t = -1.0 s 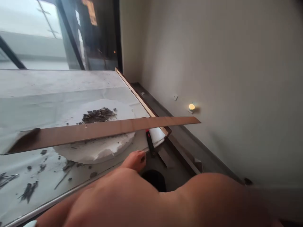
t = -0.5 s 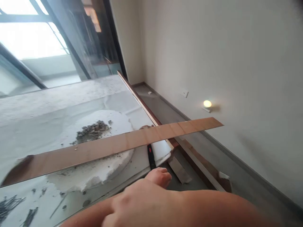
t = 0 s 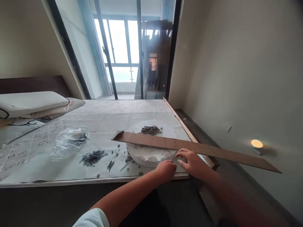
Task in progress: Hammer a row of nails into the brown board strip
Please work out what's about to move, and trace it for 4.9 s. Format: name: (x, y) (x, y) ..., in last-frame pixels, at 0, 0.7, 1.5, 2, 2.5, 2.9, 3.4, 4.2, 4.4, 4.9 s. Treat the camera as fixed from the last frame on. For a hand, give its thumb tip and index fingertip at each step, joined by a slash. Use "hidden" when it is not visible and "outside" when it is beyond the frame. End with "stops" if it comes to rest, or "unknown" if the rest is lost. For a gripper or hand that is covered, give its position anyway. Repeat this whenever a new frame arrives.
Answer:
brown board strip: (189, 148) (189, 148) (174, 134) (176, 132) (182, 131) (170, 125) (170, 123) (184, 120) (187, 119) (192, 119)
short board offcut: hidden hidden hidden hidden hidden hidden hidden (212, 133) (215, 132) (219, 125)
right hand: (179, 162)/(175, 160) (199, 172)/(195, 151) (184, 151)/(179, 135) (186, 149)/(182, 136) (189, 146)/(184, 134) (192, 141)/(187, 126) (198, 137)/(197, 116) (203, 134)/(203, 119) (208, 133)/(203, 119) (220, 129)/(210, 117)

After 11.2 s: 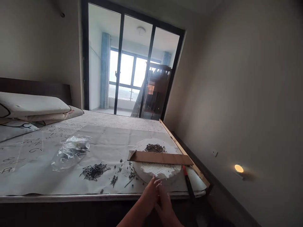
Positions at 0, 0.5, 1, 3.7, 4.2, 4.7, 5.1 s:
red and black claw hammer: (187, 179) (187, 179) (187, 179) hidden hidden hidden (164, 154)
thin steel nail: hidden hidden hidden (150, 147) (139, 146) (146, 152) (146, 151)
left hand: (157, 178)/(163, 184) (143, 162)/(144, 157) (135, 153)/(134, 147) (152, 146)/(151, 148) (142, 146)/(142, 147) (147, 151)/(147, 153) (146, 150)/(147, 150)
right hand: (155, 204)/(159, 188) (159, 201)/(157, 185) (162, 166)/(161, 160) unknown

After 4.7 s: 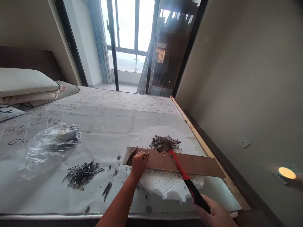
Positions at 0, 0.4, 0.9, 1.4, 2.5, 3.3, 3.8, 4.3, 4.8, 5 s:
red and black claw hammer: hidden (178, 171) (170, 165) (168, 161) (167, 163) (181, 182) (215, 221) (231, 226) outside (246, 226)
left hand: (149, 155)/(150, 156) (148, 150)/(150, 151) (148, 151)/(150, 152) (148, 152)/(149, 154) (136, 150)/(139, 147) (129, 167)/(126, 160) (107, 196)/(108, 197) (103, 194)/(104, 192) (104, 189)/(104, 189) (106, 177)/(106, 176)

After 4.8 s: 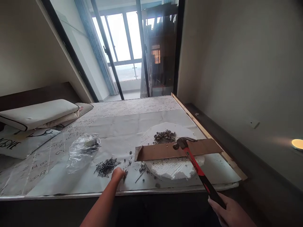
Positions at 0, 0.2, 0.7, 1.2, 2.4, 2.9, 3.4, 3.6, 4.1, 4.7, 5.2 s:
red and black claw hammer: (199, 171) (199, 170) hidden hidden (179, 152) (168, 149) (164, 153) (167, 145) (167, 153) (166, 157) (165, 159)
thin steel nail: hidden (121, 162) (155, 144) (154, 144) (155, 144) (154, 146) (153, 148) (154, 147) (153, 147) hidden hidden
left hand: (122, 174)/(123, 174) (122, 164)/(122, 164) (156, 143)/(158, 144) (156, 143)/(157, 144) (156, 144)/(157, 145) (155, 146)/(156, 148) (154, 148)/(156, 149) (154, 148)/(155, 149) (152, 148)/(153, 145) (144, 144)/(144, 141) (144, 144)/(143, 140)

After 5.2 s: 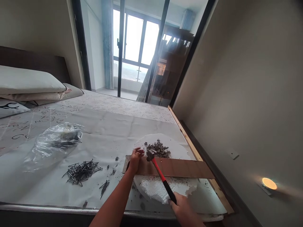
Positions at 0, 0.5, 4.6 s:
left hand: (140, 153)/(140, 148) (141, 153)/(143, 150) (156, 157)/(156, 159)

